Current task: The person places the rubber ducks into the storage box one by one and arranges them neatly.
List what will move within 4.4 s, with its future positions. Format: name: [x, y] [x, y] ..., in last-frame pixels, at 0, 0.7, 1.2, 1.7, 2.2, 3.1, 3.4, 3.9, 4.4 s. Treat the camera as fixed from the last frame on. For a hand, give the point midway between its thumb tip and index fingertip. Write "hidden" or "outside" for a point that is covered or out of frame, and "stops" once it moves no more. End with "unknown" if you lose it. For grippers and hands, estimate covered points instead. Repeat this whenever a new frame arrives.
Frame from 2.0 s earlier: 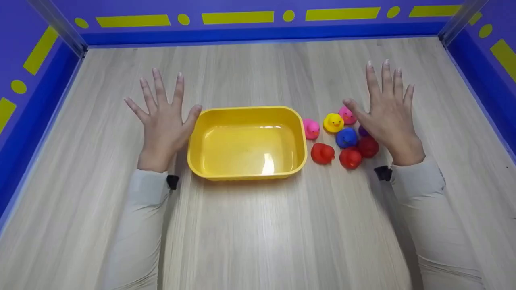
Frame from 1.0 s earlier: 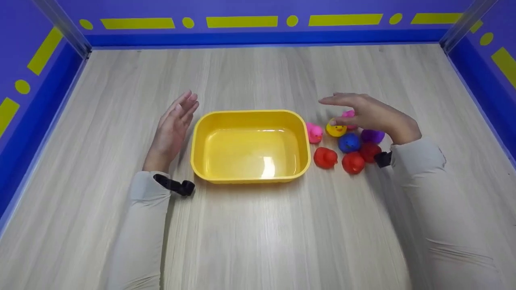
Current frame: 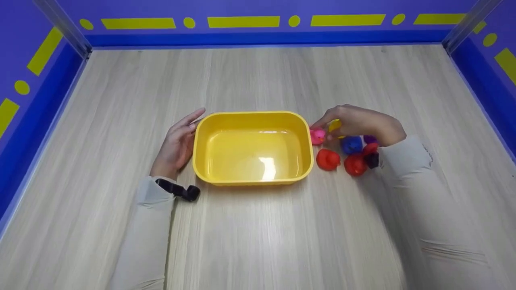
pink rubber duck: [318, 136] [320, 137] [319, 134] [319, 127] [315, 119] [302, 112] [291, 114] [268, 118] [249, 123]
right hand: [323, 138] [324, 142] [324, 138] [323, 134] [321, 124] [306, 118] [296, 119] [274, 121] [253, 126]

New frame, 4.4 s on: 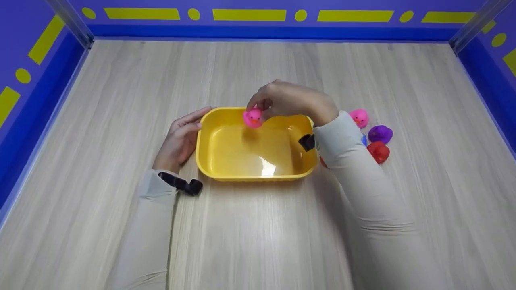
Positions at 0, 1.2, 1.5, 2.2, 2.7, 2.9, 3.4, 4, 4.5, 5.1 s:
pink rubber duck: [253, 118] [229, 134] stops
right hand: [257, 121] [232, 136] [231, 138] [230, 139] [230, 139] [231, 138] [237, 131] [256, 122] [279, 118] [306, 119]

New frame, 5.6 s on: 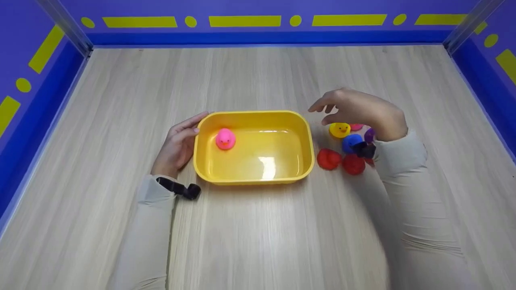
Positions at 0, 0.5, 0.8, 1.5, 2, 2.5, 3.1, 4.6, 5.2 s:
yellow rubber duck: [339, 129] [339, 129] [339, 129] [338, 129] [338, 129] [338, 129] [335, 126] [314, 112] [300, 110]
right hand: [321, 124] [338, 127] [343, 129] [345, 133] [343, 133] [343, 133] [341, 131] [319, 117] [306, 116]

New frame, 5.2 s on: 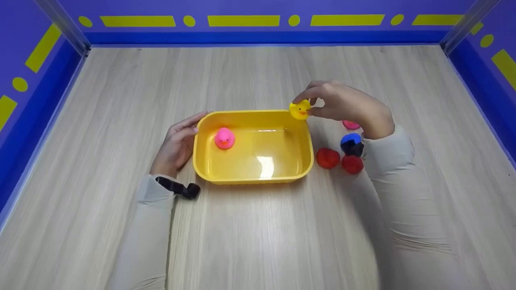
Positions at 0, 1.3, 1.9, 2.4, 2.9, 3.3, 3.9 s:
yellow rubber duck: [300, 110] [272, 119] [260, 124] [255, 129] [248, 133] [245, 135] [245, 137]
right hand: [306, 115] [275, 123] [264, 130] [258, 132] [251, 135] [248, 138] [248, 139]

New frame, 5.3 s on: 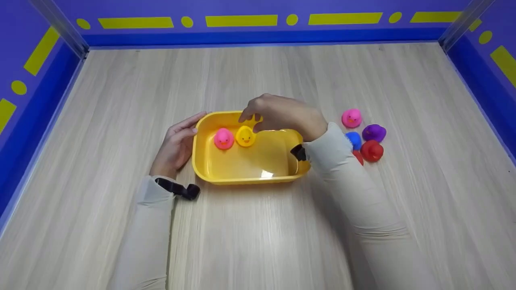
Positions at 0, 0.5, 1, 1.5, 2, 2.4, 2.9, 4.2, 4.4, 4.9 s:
right hand: [251, 132] [260, 127] [279, 121] [298, 117] [318, 114] [333, 112] [347, 113] [353, 125] stops

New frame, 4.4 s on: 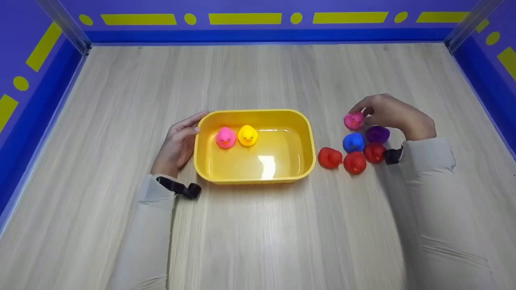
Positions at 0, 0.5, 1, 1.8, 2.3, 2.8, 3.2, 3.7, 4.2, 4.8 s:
pink rubber duck: [353, 121] [351, 121] [346, 118] [325, 112] [312, 111] [301, 113] [292, 116] [283, 123] [277, 127] [269, 131]
right hand: [357, 127] [355, 127] [352, 122] [329, 119] [316, 118] [306, 121] [296, 123] [286, 128] [280, 131] [274, 135]

